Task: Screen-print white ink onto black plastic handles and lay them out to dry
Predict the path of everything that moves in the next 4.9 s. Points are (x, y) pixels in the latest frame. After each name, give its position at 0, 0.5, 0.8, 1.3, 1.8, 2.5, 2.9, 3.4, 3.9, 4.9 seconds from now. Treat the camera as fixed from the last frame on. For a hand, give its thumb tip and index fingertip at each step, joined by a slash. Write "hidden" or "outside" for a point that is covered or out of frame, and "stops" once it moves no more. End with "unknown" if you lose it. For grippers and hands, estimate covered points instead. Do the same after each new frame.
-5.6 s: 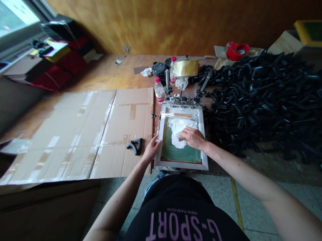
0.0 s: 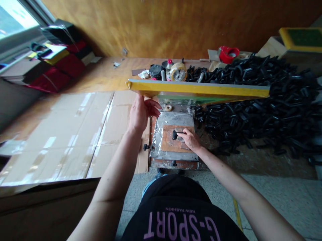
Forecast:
screen-printing frame with green mesh: (191, 93) (178, 134) (180, 131) (187, 108) (188, 111) (177, 134) (177, 133) (181, 125) (206, 98) (206, 98)
small ink squeegee: (179, 93) (179, 93) (179, 93) (179, 93) (179, 93) (177, 130) (180, 139) (180, 97) stops
bunch of black plastic handles: (132, 145) (132, 145) (132, 145) (132, 145) (132, 145) (132, 145) (132, 145) (132, 145) (132, 145) (123, 152)
black plastic handle: (125, 152) (125, 152) (125, 152) (125, 152) (125, 152) (125, 152) (125, 152) (125, 152) (125, 152) (122, 159)
black plastic handle: (134, 152) (118, 155) (118, 155) (118, 155) (118, 155) (118, 155) (118, 155) (118, 155) (118, 155) (107, 167)
black plastic handle: (179, 135) (180, 134) (180, 134) (181, 134) (179, 135) hidden hidden hidden (174, 133) (134, 135)
left hand: (138, 92)/(153, 102) (157, 141)/(154, 135) (150, 130)/(155, 129) (142, 100)/(152, 100) (143, 102)/(152, 103) (158, 140)/(156, 135) (158, 140)/(157, 136) (142, 117)/(153, 119) (166, 133)/(171, 138) (122, 162)/(126, 168)
right hand: (181, 136)/(177, 135) (192, 114)/(192, 106) (209, 114)/(205, 109) (167, 154)/(168, 142) (182, 137)/(179, 136) (182, 131)/(179, 132) (183, 139)/(177, 140) (204, 98)/(203, 99) (178, 136)/(180, 137) (133, 141)/(137, 140)

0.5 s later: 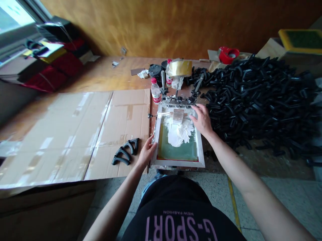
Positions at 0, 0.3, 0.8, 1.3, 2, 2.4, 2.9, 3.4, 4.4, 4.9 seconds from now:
screen-printing frame with green mesh: (178, 135) (180, 134) (188, 111) (189, 114) (177, 135) (177, 135) (182, 128) (206, 98) stops
small ink squeegee: (178, 116) (178, 116) (178, 116) (178, 116) (178, 132) (180, 141) (179, 98) stops
bunch of black plastic handles: (131, 147) (131, 147) (131, 147) (131, 147) (131, 147) (131, 147) (131, 147) (131, 147) (123, 153) (121, 155)
black plastic handle: (124, 153) (124, 153) (124, 153) (124, 153) (124, 153) (124, 153) (124, 153) (124, 153) (121, 161) (121, 161)
black plastic handle: (120, 160) (120, 160) (120, 160) (120, 160) (120, 160) (120, 160) (120, 160) (120, 160) (106, 169) (106, 168)
black plastic handle: (179, 136) (180, 136) (181, 136) (178, 136) hidden hidden hidden (174, 134) (133, 136) (130, 141)
left hand: (157, 143)/(153, 136) (150, 132)/(155, 131) (142, 102)/(152, 102) (143, 104)/(152, 105) (157, 142)/(155, 137) (158, 141)/(156, 137) (141, 119)/(152, 121) (166, 135)/(171, 140) (121, 164)/(125, 169) (120, 165)/(125, 169)
right hand: (192, 115)/(192, 108) (209, 115)/(205, 111) (167, 156)/(168, 143) (182, 139)/(178, 137) (182, 133)/(179, 134) (182, 141)/(177, 142) (205, 100)/(203, 101) (177, 137)/(180, 138) (132, 142)/(136, 141) (131, 149)/(134, 145)

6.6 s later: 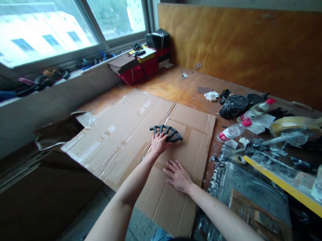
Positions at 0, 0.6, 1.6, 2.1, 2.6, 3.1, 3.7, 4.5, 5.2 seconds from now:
screen-printing frame with green mesh: (284, 181) (284, 181) (284, 181) (284, 181) (284, 181) (284, 181) outside (262, 228) hidden
bunch of black plastic handles: (167, 133) (174, 103) (181, 114) stops
black plastic handle: hidden hidden hidden hidden outside outside hidden hidden (269, 234)
left hand: (171, 143)/(169, 136) (177, 113)/(175, 107) (171, 157)/(168, 149) unknown
right hand: (167, 182)/(164, 172) (169, 182)/(165, 170) outside/(308, 231) outside outside outside outside outside outside

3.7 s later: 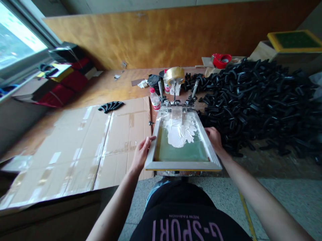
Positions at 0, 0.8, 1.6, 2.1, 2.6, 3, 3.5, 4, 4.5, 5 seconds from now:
screen-printing frame with green mesh: (180, 141) (179, 140) (186, 105) (182, 104) (182, 104) (180, 138) (178, 141) (178, 141) (182, 120) (181, 105)
small ink squeegee: (177, 115) (179, 140) (177, 95) (177, 95) (177, 95) (177, 95) (177, 133) (179, 149) (177, 101) (177, 101)
black plastic handle: hidden hidden (180, 140) (159, 147) (139, 153) stops
black plastic handle: hidden hidden hidden (216, 131) (186, 140) hidden hidden hidden (178, 141) (161, 148)
left hand: (150, 138)/(155, 137) (158, 147)/(155, 142) (139, 109)/(152, 110) unknown
right hand: (201, 131)/(196, 128) (182, 143)/(179, 144) (187, 137)/(190, 136) (216, 133)/(210, 131) (194, 140)/(188, 137) (195, 136)/(194, 140) (178, 135)/(176, 135) (181, 148)/(178, 150) unknown

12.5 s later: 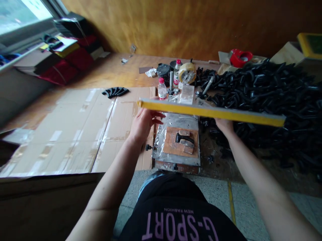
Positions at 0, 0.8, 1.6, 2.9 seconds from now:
screen-printing frame with green mesh: (201, 112) (189, 103) (200, 101) (181, 137)
small ink squeegee: (187, 94) (187, 94) (187, 94) (184, 142)
black plastic handle: (184, 139) (123, 157) (123, 151) (123, 151)
black plastic handle: hidden (214, 131) (180, 138) hidden
left hand: (147, 100)/(158, 102) (128, 152)/(131, 157) (144, 97)/(159, 108) (161, 143)/(160, 139)
right hand: (210, 115)/(211, 114) (215, 132)/(212, 128) (177, 144)/(178, 137) (189, 144)/(185, 146)

